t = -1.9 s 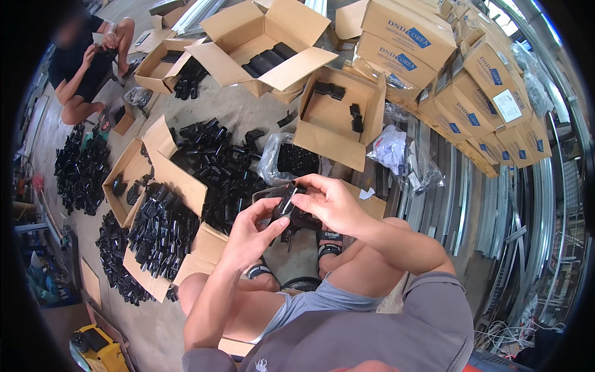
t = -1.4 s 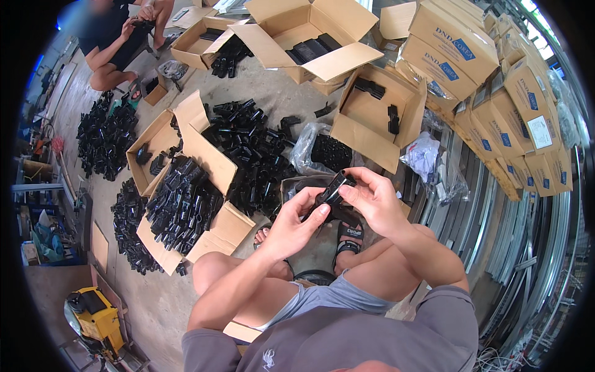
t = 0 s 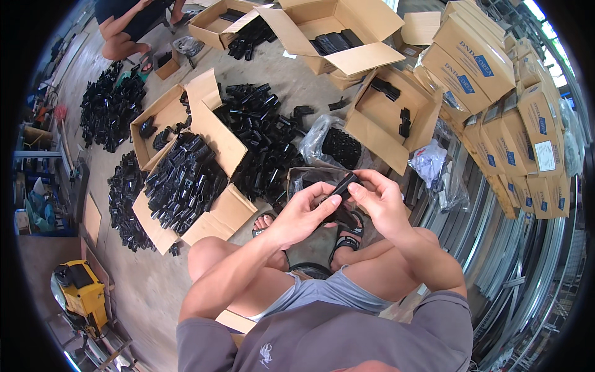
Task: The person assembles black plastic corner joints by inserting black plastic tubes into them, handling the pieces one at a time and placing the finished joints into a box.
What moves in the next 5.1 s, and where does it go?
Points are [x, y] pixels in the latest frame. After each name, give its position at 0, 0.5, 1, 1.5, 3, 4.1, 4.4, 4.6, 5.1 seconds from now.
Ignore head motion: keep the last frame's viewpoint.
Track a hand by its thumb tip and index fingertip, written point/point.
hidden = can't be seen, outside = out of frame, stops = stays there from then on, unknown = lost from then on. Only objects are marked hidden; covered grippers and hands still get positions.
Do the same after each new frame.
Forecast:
black plastic corner joint: [340, 191] [323, 187] [296, 150] [295, 155] [329, 178] [327, 195] [305, 183] [270, 170] [276, 157]
left hand: [341, 199]/[346, 197] [321, 194]/[323, 195] [291, 167]/[290, 163] [304, 169]/[290, 153] [323, 190]/[317, 175] [325, 190]/[326, 185] [295, 173]/[302, 168] [256, 162]/[266, 153] [264, 154]/[269, 145]
right hand: [352, 187]/[349, 174] [350, 169]/[341, 168] [337, 141]/[340, 137] [344, 141]/[344, 137] [347, 183]/[343, 158] [343, 172]/[343, 164] [338, 175]/[339, 175] [329, 191]/[330, 189] [319, 187]/[319, 186]

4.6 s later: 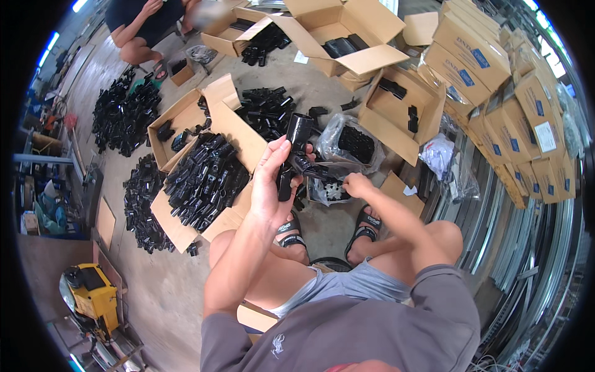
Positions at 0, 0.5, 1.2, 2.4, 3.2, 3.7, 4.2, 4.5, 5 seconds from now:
black plastic corner joint: [297, 153] [302, 141] [304, 138] [323, 142] [327, 144] stops
left hand: [285, 145]/[292, 139] [291, 138]/[295, 131] [296, 136]/[294, 126] [322, 155]/[312, 140] [328, 158]/[318, 143] stops
right hand: [344, 187]/[345, 185] [334, 184]/[334, 183] [333, 163]/[336, 161] [333, 153]/[333, 143] [337, 156]/[333, 148] [338, 155]/[336, 148] stops

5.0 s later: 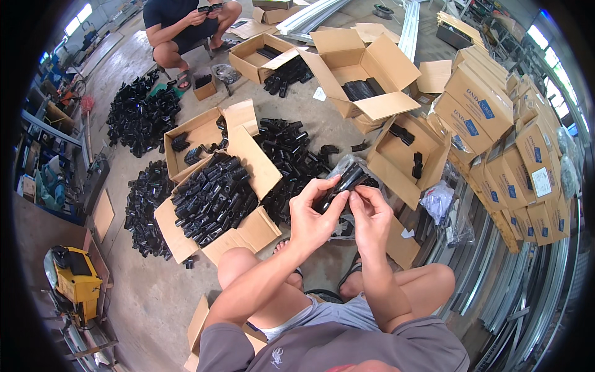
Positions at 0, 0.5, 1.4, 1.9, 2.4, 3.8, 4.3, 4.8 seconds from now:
black plastic corner joint: [342, 185] [341, 183] [344, 185] [344, 187] [347, 189] [346, 187] [346, 188] [351, 199]
left hand: [345, 194]/[338, 181] [343, 195]/[337, 182] [345, 196]/[340, 181] [344, 197]/[339, 182] [347, 198]/[341, 185] [346, 198]/[340, 183] [345, 197]/[340, 183] [350, 203]/[348, 191]
right hand: [353, 195]/[353, 189] [351, 195]/[350, 189] [355, 196]/[352, 188] [358, 192]/[352, 189] [356, 198]/[352, 191] [357, 195]/[354, 188] [358, 195]/[354, 188] [364, 175]/[357, 179]

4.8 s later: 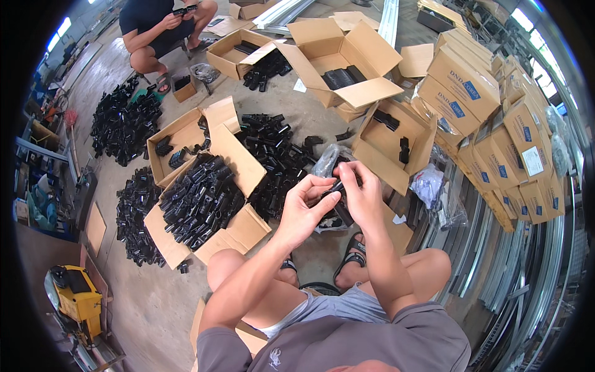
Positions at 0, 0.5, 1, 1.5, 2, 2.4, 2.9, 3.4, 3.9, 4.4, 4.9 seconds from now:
black plastic corner joint: [337, 191] [341, 197] [337, 183] [345, 187] [340, 188] [334, 187] [316, 176] [312, 180] [309, 176] [315, 185] [298, 200]
left hand: [336, 194]/[333, 182] [339, 218]/[329, 193] [331, 203]/[326, 193] [338, 210]/[339, 192] [338, 223]/[338, 200] [334, 219]/[332, 195] [312, 206]/[309, 180] [294, 204]/[293, 177] [294, 201]/[289, 176] [296, 207]/[294, 184] [296, 212]/[294, 189]
right hand: [348, 165]/[341, 169] [358, 165]/[356, 171] [336, 198]/[343, 178] [352, 194]/[351, 181] [351, 193]/[348, 180] [347, 192]/[346, 176] [353, 181]/[349, 184] [348, 178]/[350, 177] [346, 174]/[348, 171] [342, 168]/[346, 159] [306, 199]/[307, 195]

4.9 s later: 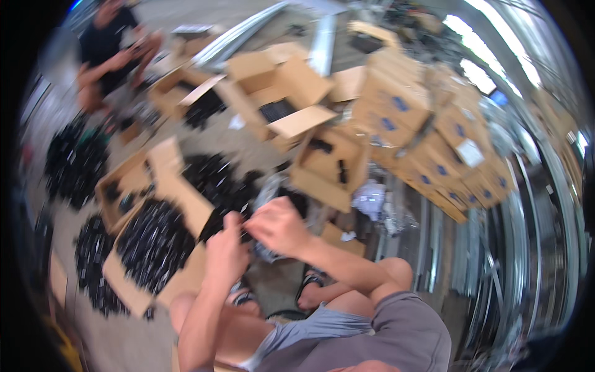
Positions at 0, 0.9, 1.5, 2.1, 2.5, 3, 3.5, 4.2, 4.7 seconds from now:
black plastic corner joint: [245, 232] [248, 239] [275, 211] [277, 210] [276, 211] [273, 213] [261, 197] [253, 189] [244, 185]
left hand: [245, 244]/[240, 223] [249, 244]/[242, 223] [266, 235]/[256, 220] [269, 229]/[263, 220] [267, 228]/[263, 222] [263, 228]/[260, 223] [243, 215]/[252, 210] [241, 208]/[248, 201] [238, 206]/[237, 198]
right hand: [253, 230]/[253, 226] [256, 237]/[257, 231] [274, 222]/[267, 219] [281, 220]/[275, 219] [279, 220]/[274, 221] [275, 211]/[276, 226] [270, 244]/[274, 243] [273, 245]/[274, 243] [263, 200]/[262, 192]

